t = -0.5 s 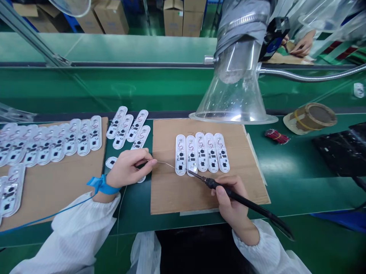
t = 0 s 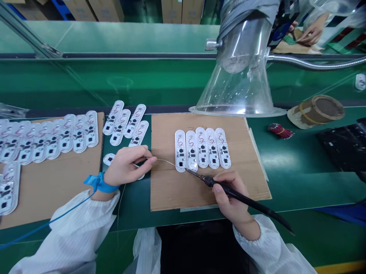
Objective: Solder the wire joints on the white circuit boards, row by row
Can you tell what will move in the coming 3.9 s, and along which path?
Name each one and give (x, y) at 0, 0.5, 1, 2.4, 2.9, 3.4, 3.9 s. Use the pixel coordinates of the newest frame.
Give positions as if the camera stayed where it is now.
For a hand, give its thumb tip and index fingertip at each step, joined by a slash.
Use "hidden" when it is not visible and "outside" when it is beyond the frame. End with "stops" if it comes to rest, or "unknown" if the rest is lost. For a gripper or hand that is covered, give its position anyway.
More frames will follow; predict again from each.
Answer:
black soldering iron: (226, 190) (226, 189) (226, 189) (224, 190) (223, 189) (222, 185) (214, 165)
thin solder wire: (162, 160) (162, 160) (163, 160) (162, 160) (161, 160) (159, 157) (160, 144)
left hand: (154, 157)/(149, 164) (155, 157)/(149, 164) (155, 159)/(149, 165) (153, 159)/(148, 166) (154, 159)/(149, 166) (152, 155)/(147, 163) (152, 145)/(147, 153)
right hand: (212, 183)/(214, 182) (212, 183)/(214, 181) (211, 183)/(213, 181) (210, 184)/(213, 181) (208, 183)/(210, 181) (208, 179)/(210, 176) (201, 160)/(204, 158)

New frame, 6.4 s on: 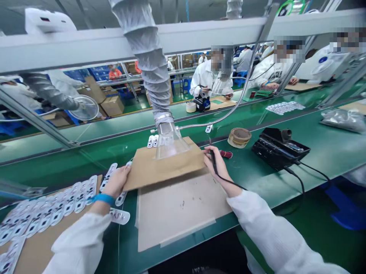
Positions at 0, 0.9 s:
black soldering iron: (213, 158) (212, 147)
brown cardboard sheet: (165, 164) (180, 194)
right hand: (203, 157)/(206, 151) (204, 145)/(207, 141)

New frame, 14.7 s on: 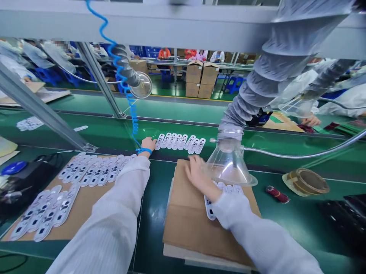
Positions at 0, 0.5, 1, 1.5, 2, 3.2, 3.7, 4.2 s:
thin solder wire: (153, 138) (143, 186) (139, 192) (133, 198) (131, 203) (131, 210) (145, 193) (149, 193)
bunch of white circuit boards: (180, 142) (175, 142) (167, 141) (160, 140) (156, 140) (146, 140) (141, 143) (145, 142)
right hand: (188, 165)/(188, 160) (187, 139)/(194, 140) unknown

